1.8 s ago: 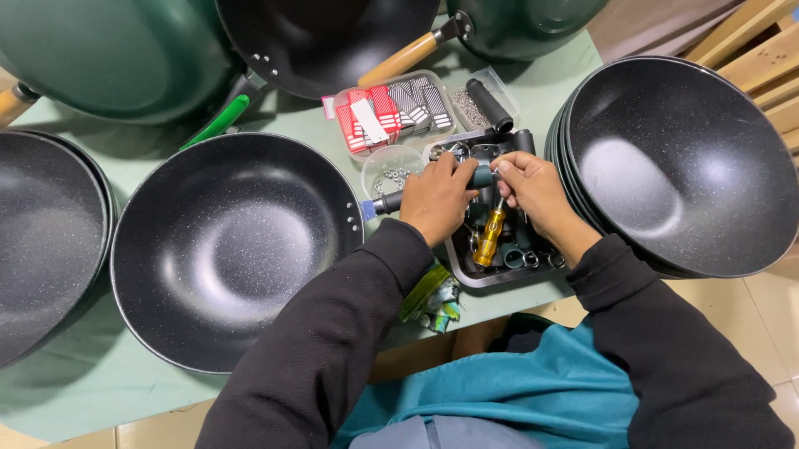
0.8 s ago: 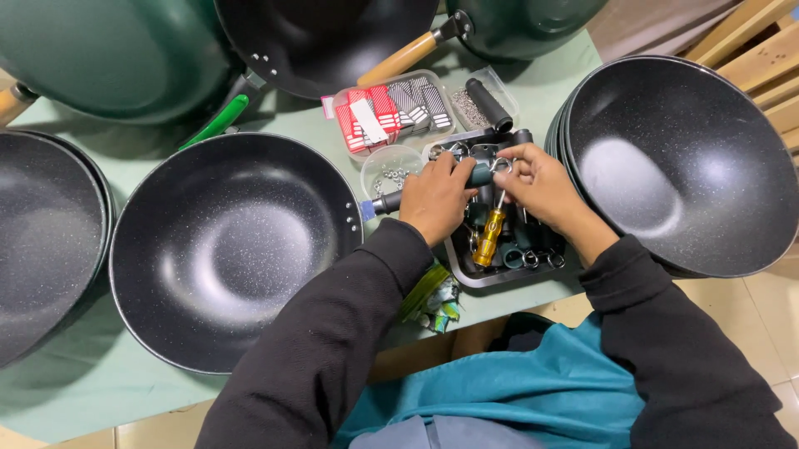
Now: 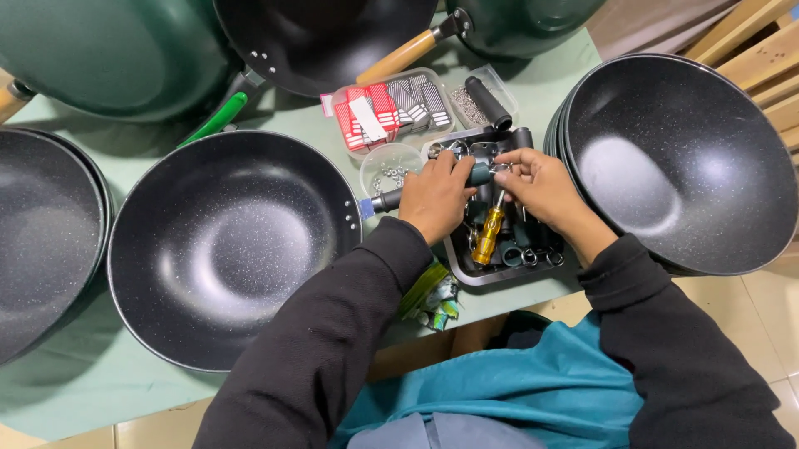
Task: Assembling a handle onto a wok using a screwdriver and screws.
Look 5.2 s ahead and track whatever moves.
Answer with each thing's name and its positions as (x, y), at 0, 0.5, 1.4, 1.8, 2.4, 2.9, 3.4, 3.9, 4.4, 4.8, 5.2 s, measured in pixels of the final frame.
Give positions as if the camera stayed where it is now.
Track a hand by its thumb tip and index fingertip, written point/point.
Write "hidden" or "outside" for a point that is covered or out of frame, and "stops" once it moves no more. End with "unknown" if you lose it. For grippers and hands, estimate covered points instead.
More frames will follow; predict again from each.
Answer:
left hand: (474, 189)/(467, 165) (474, 191)/(467, 165) (475, 193)/(467, 166) (475, 190)/(466, 163) (473, 190)/(466, 163) (474, 191)/(465, 163) (473, 191)/(464, 163) (473, 189)/(465, 163) (474, 189)/(465, 163) (465, 192)/(465, 163) (398, 209)/(392, 179)

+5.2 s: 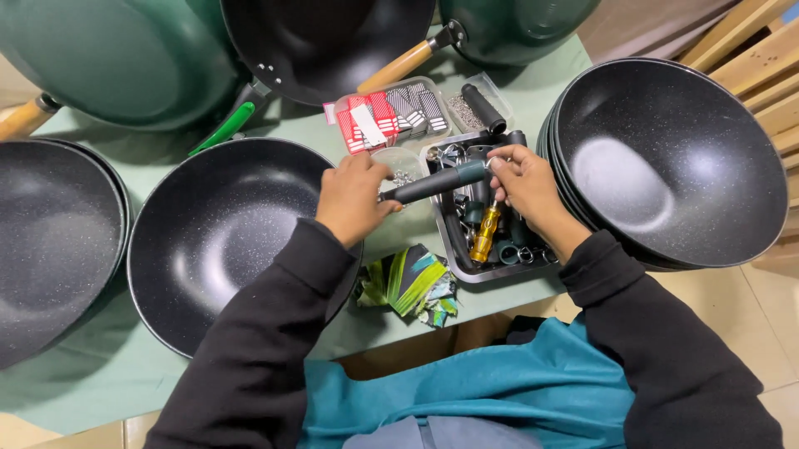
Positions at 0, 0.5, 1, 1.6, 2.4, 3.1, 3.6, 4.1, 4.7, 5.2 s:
metal ring-headed screw: (493, 163) (494, 162) (495, 160) (498, 156) (498, 158) (498, 158) (504, 157) (506, 152) (499, 154) (491, 155)
right hand: (494, 161)/(488, 155) (494, 165)/(486, 152) (497, 159)/(486, 152) (504, 153)/(492, 149) (507, 154)/(492, 150) (509, 151)/(493, 151) (515, 151)/(499, 150) (517, 148)/(502, 145) (508, 150)/(493, 146) (496, 150)/(485, 144)

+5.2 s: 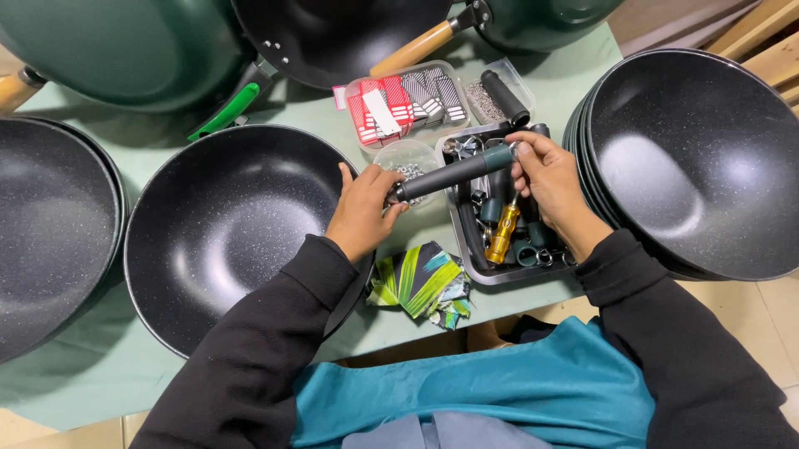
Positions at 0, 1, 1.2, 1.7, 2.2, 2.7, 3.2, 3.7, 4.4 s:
right hand: (521, 145)/(509, 138) (521, 151)/(511, 143) (522, 151)/(510, 145) (520, 154)/(509, 149) (517, 156)/(505, 149) (518, 158)/(501, 151) (514, 153)/(506, 145) (516, 156)/(500, 155) (513, 146)/(504, 152)

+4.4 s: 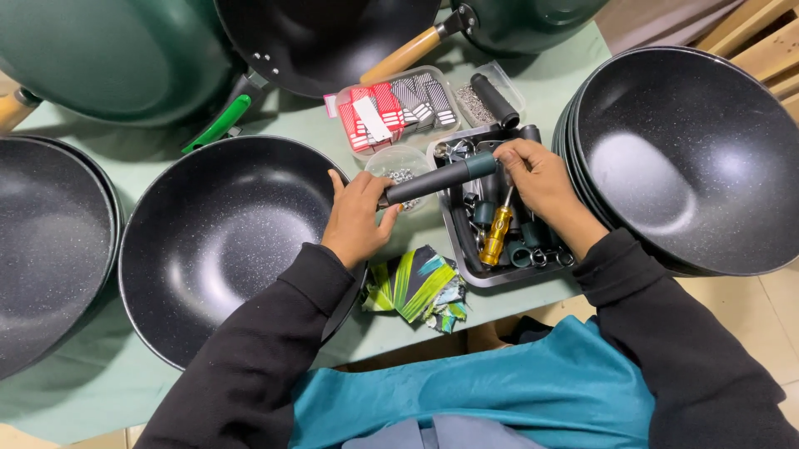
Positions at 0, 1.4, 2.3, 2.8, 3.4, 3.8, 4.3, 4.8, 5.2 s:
right hand: (504, 147)/(496, 153) (504, 151)/(495, 159) (498, 151)/(498, 176) (504, 171)/(499, 148) (501, 157)/(496, 160) (502, 163)/(498, 166) (498, 165)/(499, 178) (506, 170)/(498, 146) (502, 150)/(499, 171)

